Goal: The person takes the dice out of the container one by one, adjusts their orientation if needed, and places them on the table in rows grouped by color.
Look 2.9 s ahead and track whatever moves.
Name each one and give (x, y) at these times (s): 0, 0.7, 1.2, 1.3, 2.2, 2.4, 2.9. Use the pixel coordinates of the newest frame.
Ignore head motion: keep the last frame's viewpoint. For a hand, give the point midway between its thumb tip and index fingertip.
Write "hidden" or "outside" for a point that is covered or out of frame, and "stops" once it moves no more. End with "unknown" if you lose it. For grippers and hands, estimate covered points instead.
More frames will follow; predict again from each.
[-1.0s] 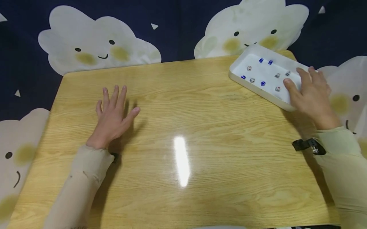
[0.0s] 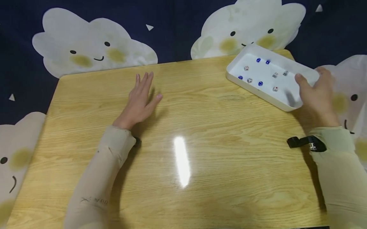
white plastic tray: (272, 76) (265, 79) (261, 80) (259, 81) (234, 83) (230, 84) (224, 83)
left hand: (159, 83) (170, 71) (181, 73) (182, 73) (195, 76) (193, 77) (190, 80)

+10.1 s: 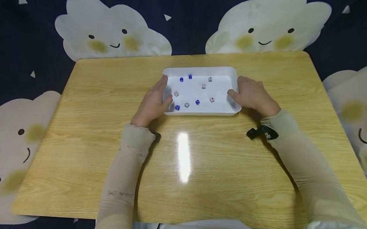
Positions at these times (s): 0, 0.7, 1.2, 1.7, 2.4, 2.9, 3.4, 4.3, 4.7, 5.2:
blue die: (177, 107) (177, 107) (177, 107) hidden hidden hidden (177, 104) (178, 102) (179, 101) (182, 101)
left hand: (170, 86) (172, 87) (181, 88) (186, 99) (184, 104) (182, 105) (183, 107) (182, 103) stops

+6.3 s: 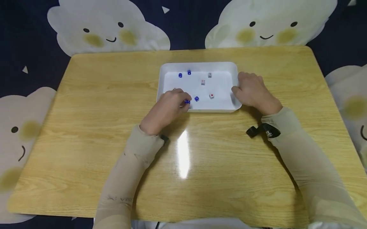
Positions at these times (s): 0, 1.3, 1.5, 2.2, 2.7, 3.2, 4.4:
blue die: (188, 102) (198, 111) (200, 112) (202, 114) stops
left hand: (190, 102) (202, 112) (203, 114) (205, 115) (205, 117) stops

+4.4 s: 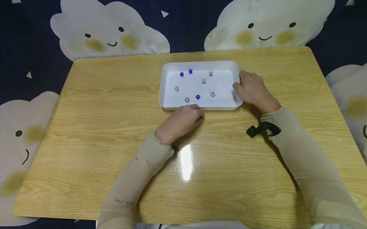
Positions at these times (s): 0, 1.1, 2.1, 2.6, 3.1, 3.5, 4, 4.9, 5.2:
left hand: (203, 119) (200, 114) (203, 97) (204, 95) (201, 100) stops

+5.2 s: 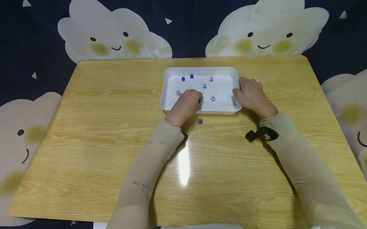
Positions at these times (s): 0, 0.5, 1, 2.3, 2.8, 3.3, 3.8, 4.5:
blue die: (200, 101) (197, 97) (194, 101) (193, 109) (194, 113) (196, 117) (197, 121) (197, 121)
left hand: (200, 104) (200, 101) (198, 103) (196, 110) (195, 116) (199, 122) stops

